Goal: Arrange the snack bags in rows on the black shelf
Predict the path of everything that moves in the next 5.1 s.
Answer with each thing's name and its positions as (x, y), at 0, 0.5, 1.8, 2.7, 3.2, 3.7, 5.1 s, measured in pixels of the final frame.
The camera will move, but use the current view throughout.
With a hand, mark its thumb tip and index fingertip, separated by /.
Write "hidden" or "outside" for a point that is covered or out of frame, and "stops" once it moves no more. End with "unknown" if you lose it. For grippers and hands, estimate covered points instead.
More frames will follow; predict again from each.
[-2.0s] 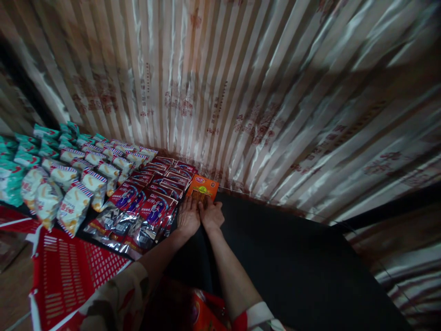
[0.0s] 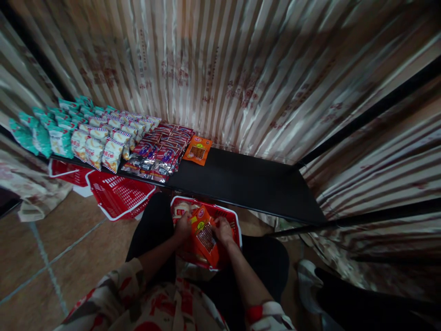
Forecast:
orange snack packet: (205, 235) (202, 230) (196, 219) (197, 212) (196, 201) (197, 191) (198, 162)
left hand: (189, 222)/(193, 219) (188, 207)/(191, 205) (192, 209)/(191, 211) (191, 199)/(193, 199) (191, 193)/(190, 188) (190, 181)/(190, 176) (196, 159)/(195, 155)
right hand: (214, 226)/(214, 223) (207, 224)/(206, 224) (188, 223)/(184, 214) (204, 211)/(202, 211) (205, 197)/(204, 200) (206, 185)/(207, 184) (205, 159)/(207, 155)

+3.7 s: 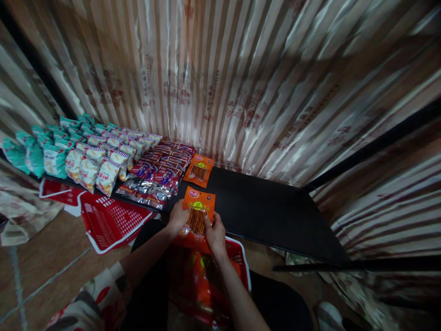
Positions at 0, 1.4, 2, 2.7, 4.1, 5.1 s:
orange snack packet: (196, 217) (198, 180) (199, 174) stops
left hand: (189, 209)/(189, 201) (196, 182)/(195, 176) (199, 178)/(198, 174) (200, 176)/(198, 171) (199, 177)/(199, 171) (203, 183)/(206, 180)
right hand: (207, 215)/(208, 212) (206, 181)/(208, 176) (207, 176)/(208, 173) (207, 173)/(209, 169) (206, 174)/(208, 172) (209, 181)/(208, 178)

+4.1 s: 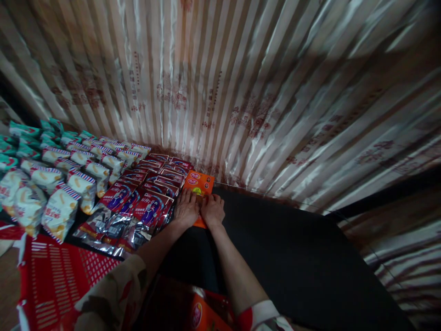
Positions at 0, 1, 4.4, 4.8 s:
orange snack packet: (208, 317) (208, 317) outside outside
left hand: (196, 204)/(195, 194) (201, 217)/(206, 211) outside outside
right hand: (205, 199)/(207, 195) (209, 211)/(208, 205) outside outside

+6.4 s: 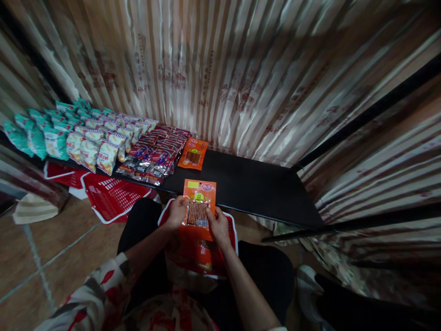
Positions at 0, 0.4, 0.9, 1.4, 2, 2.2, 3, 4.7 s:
orange snack packet: (198, 210) (197, 200) (195, 189) (196, 181) (196, 182) (190, 190) (189, 198) (198, 162)
left hand: (189, 200)/(189, 203) (189, 190)/(189, 189) (188, 181)/(185, 175) (190, 177)/(187, 169) (193, 176)/(197, 177) (188, 184)/(195, 184) (183, 184)/(199, 187) unknown
right hand: (208, 209)/(207, 210) (207, 200)/(206, 204) (204, 187)/(204, 188) (203, 179)/(203, 179) (201, 177)/(199, 174) (196, 184)/(195, 181) (190, 199)/(202, 192) (204, 159)/(203, 154)

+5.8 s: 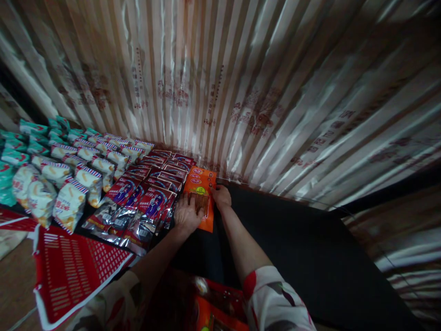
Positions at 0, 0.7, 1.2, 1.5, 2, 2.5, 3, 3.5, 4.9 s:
orange snack packet: (204, 171) (210, 174) (212, 175) (211, 174) (209, 173) (209, 173) (209, 173) (210, 175) (232, 183)
orange snack packet: (203, 177) (208, 181) (210, 181) (209, 180) (209, 180) (209, 180) (209, 180) (210, 182) (232, 191)
orange snack packet: (199, 204) (205, 208) (207, 208) (206, 208) (206, 206) (206, 206) (206, 206) (208, 199) (231, 217)
row of dark red foil snack packets: (157, 199) (157, 199) (157, 199) (157, 199) (162, 191) (161, 192) (162, 190) (159, 198) (159, 198)
left hand: (200, 210)/(193, 196) (206, 214)/(200, 199) (206, 213)/(200, 198) (207, 213)/(203, 197) (162, 183)/(162, 175) (159, 185)/(155, 176) (158, 184)/(154, 174) (195, 214)/(194, 193) (211, 221)/(212, 204)

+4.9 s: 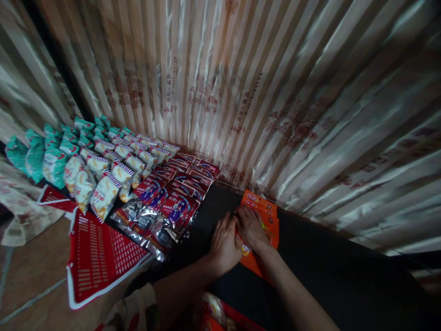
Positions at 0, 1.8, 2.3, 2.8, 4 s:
left hand: (236, 238)/(238, 219) (164, 196)/(159, 182) stops
right hand: (237, 217)/(234, 214) (189, 197)/(195, 197) unknown

